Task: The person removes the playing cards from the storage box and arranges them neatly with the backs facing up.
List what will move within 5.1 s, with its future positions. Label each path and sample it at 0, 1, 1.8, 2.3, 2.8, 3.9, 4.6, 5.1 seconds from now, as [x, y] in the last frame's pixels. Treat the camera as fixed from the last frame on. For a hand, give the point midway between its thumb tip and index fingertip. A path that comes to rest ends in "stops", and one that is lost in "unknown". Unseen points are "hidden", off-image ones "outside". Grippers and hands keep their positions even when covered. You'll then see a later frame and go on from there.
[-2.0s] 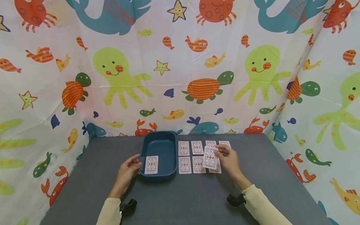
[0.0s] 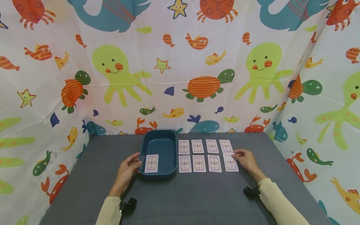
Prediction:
right hand: [234, 154] [229, 148] [217, 145] [208, 143] [199, 142] [177, 145] [162, 146] [155, 148]

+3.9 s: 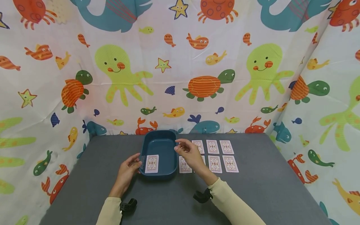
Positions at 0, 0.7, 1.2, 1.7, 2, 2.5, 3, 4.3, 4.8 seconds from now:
pink-backed playing card: [152, 163] [152, 163] [152, 163] [152, 163] [152, 163] [152, 163] [152, 163] [151, 157] [152, 150]
right hand: [177, 144] [163, 146] [156, 147] [153, 150] [153, 153] [154, 156] [156, 159] [157, 148] [159, 142]

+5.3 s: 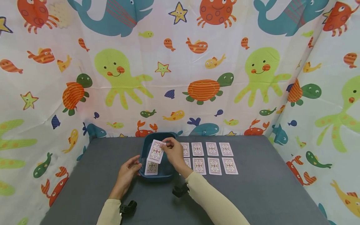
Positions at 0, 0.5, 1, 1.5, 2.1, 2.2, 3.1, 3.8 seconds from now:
pink-backed playing card: [156, 152] [165, 155] [180, 159] [190, 165] [190, 175] [190, 177] [186, 187] [186, 187]
right hand: [164, 143] [172, 146] [186, 150] [196, 156] [196, 165] [195, 167] [190, 175] [191, 174]

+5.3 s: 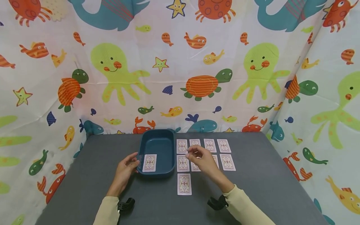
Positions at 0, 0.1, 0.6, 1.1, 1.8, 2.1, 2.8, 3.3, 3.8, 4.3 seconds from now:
right hand: [188, 153] [186, 151] [173, 147] [162, 148] [154, 149] [152, 150] [152, 154] [153, 157] stops

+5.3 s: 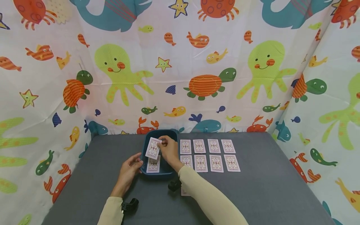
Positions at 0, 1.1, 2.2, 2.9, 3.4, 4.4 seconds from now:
pink-backed playing card: [154, 148] [169, 155] [192, 164] [202, 175] [204, 180] [203, 183]
right hand: [160, 141] [176, 144] [198, 154] [207, 164] [208, 169] [206, 173]

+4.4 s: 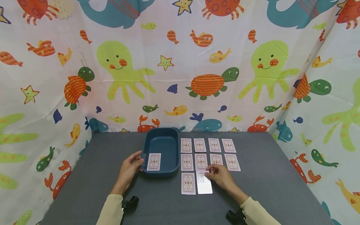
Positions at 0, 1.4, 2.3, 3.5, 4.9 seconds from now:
right hand: [207, 172] [205, 163] [185, 153] [160, 147] [156, 155]

